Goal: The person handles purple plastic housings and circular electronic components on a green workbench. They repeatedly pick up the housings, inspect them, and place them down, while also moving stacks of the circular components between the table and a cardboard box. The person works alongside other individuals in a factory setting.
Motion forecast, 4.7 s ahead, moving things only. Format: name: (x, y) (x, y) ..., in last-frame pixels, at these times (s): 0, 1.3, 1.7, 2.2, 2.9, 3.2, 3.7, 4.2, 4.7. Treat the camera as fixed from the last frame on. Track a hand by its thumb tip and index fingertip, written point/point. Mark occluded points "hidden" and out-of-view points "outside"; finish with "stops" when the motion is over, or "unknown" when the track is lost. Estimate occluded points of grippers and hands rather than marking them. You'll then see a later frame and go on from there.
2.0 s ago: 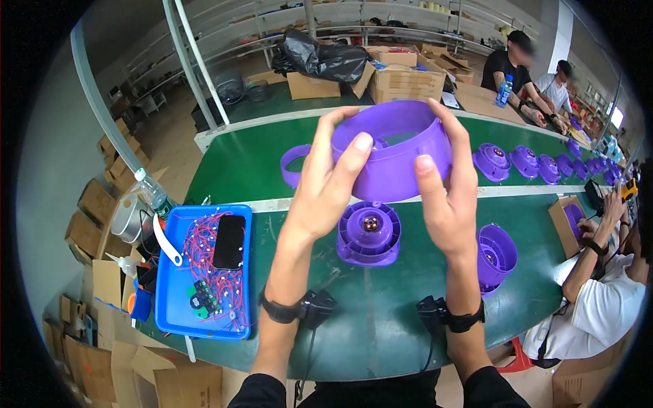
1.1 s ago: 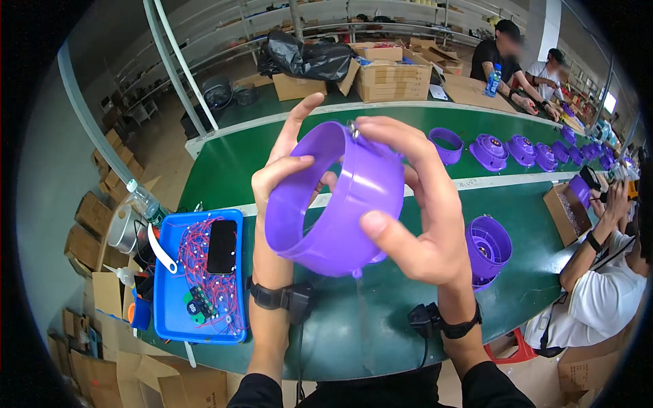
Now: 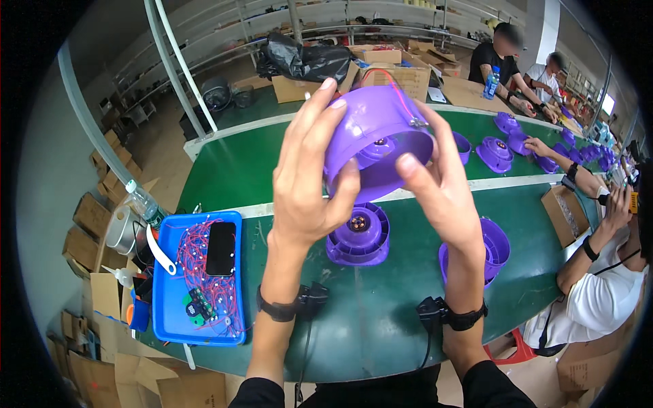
purple ring housing with wire: (380, 141) (375, 154) (374, 159) (385, 159) (267, 165) (233, 159) stops
purple round motor base: (358, 235) (358, 235) (358, 235) (358, 235) (358, 235) (358, 235) (341, 219) (282, 155) (279, 151)
left hand: (346, 158)/(347, 105) (387, 167)/(343, 106) (401, 184)/(347, 110) (399, 194)/(358, 107) (253, 162)/(258, 164) (307, 181)/(307, 173) (328, 194)/(322, 188) (302, 173)/(298, 164) (448, 264)/(478, 246)
right hand: (395, 157)/(414, 107) (397, 157)/(435, 106) (411, 151)/(440, 105) (430, 136)/(445, 105) (427, 139)/(438, 103) (415, 145)/(421, 109) (419, 144)/(418, 112) (407, 163)/(401, 141) (379, 307)/(381, 283)

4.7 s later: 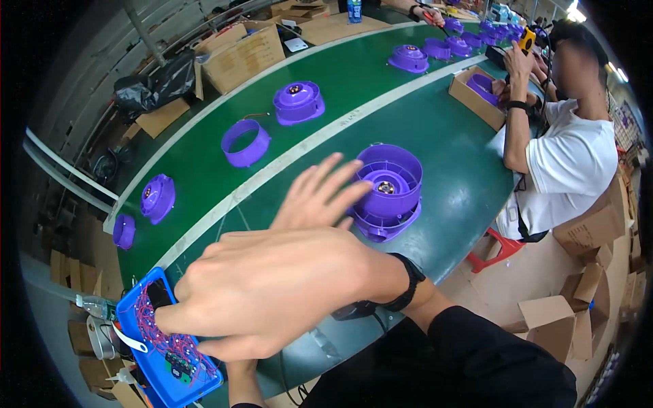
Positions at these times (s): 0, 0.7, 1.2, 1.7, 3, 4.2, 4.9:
purple ring housing with wire: (388, 180) (269, 199) (131, 218) (133, 192) (208, 107) (159, 153) (138, 179)
left hand: (346, 221)/(366, 187) (294, 261)/(306, 238) (171, 243)/(140, 208) (167, 248)/(115, 207) (88, 221)/(117, 171) (111, 211)/(130, 155) (103, 220)/(85, 170)
right hand: (224, 344)/(218, 316) (190, 338)/(199, 317) (170, 154)/(181, 92) (162, 168)/(189, 63) (261, 40)/(218, 73) (226, 74)/(209, 76) (210, 97)/(182, 96)

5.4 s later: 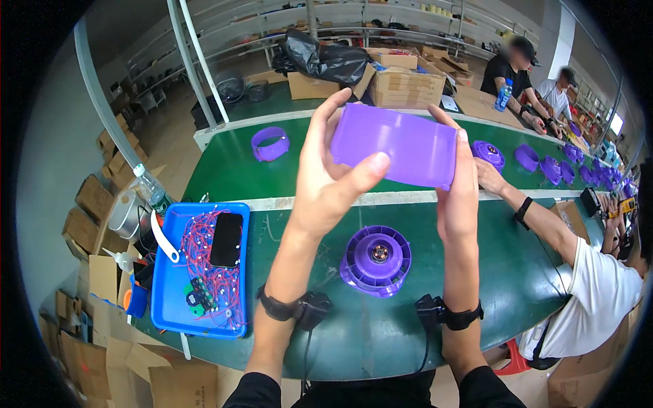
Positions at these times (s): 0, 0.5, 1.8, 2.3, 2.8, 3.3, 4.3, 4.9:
purple ring housing with wire: (394, 146) (391, 140) (402, 150) (401, 137) (365, 153) (367, 168) (310, 148) (231, 185)
left hand: (393, 159)/(347, 92) (415, 177)/(372, 97) (318, 117)/(302, 95) (362, 164)/(355, 141) (310, 114)/(295, 85) (333, 131)/(354, 108) (317, 165)/(312, 161) (347, 192)/(347, 186)
right hand: (464, 131)/(434, 111) (396, 163)/(431, 115) (414, 159)/(437, 150) (431, 142)/(452, 138) (422, 149)/(420, 144) (461, 155)/(424, 140) (415, 153)/(426, 125) (427, 152)/(435, 124)

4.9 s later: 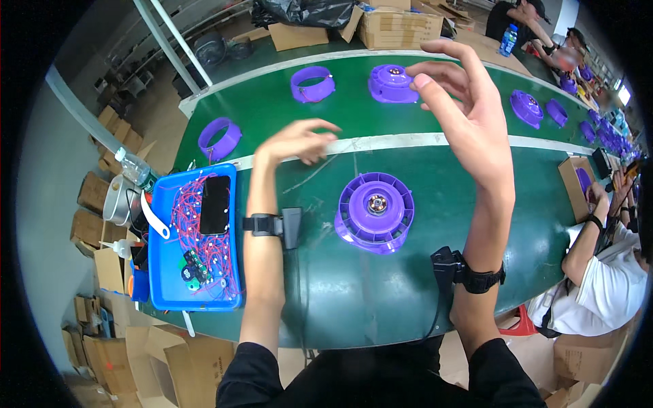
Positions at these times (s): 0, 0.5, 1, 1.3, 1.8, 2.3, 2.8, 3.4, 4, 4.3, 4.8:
purple round motor base: (374, 212) (328, 144) (258, 124) (240, 128) (245, 126) (250, 134) stops
left hand: (335, 139)/(337, 132) (309, 135)/(306, 123) (257, 127)/(231, 139) (251, 131)/(226, 140) (265, 135)/(248, 133) (234, 148)/(219, 134) (218, 215)/(205, 180) (247, 161)/(243, 145) (400, 191)/(394, 193) stops

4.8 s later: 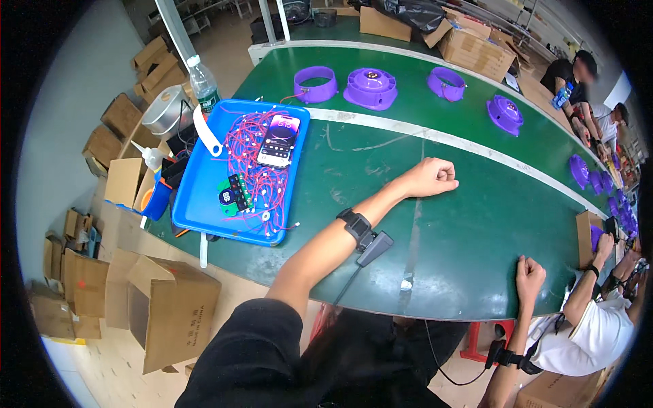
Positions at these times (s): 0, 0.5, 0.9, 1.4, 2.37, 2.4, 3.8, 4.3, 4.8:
left hand: (457, 186)/(446, 184) (437, 198)/(430, 196) (260, 145)/(245, 147) (273, 171)/(250, 162) (296, 191)/(268, 165) (296, 191)/(270, 164) outside unknown
right hand: (525, 257)/(528, 274) (509, 276)/(513, 287) (513, 269)/(514, 256) (515, 266)/(515, 258) (474, 285)/(463, 260) (474, 285)/(463, 260) outside outside outside

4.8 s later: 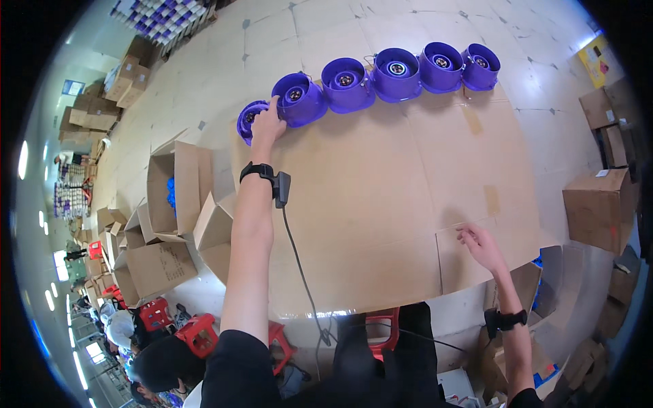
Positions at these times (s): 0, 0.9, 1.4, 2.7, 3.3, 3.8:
purple housing with motor base: (253, 121) (242, 156) (247, 151) (285, 260) (260, 273) (274, 269)
purple housing with motor base: (299, 100) (291, 121) (296, 120) (336, 267) (311, 280) (295, 226)
purple housing with motor base: (348, 85) (351, 86) (361, 109) (379, 192) (389, 218) (432, 279)
purple housing with motor base: (397, 75) (397, 75) (399, 74) (424, 166) (442, 218) (475, 302)
left hand: (281, 122)/(275, 98) (296, 150)/(286, 128) (303, 152)/(295, 131) (320, 282)/(321, 268) (299, 283)/(297, 273) (278, 244)/(280, 229)
right hand: (464, 234)/(459, 230) (344, 95)/(342, 82) (384, 80)/(400, 75) (406, 184)/(410, 181) (419, 227)/(424, 226) (450, 302)/(454, 304)

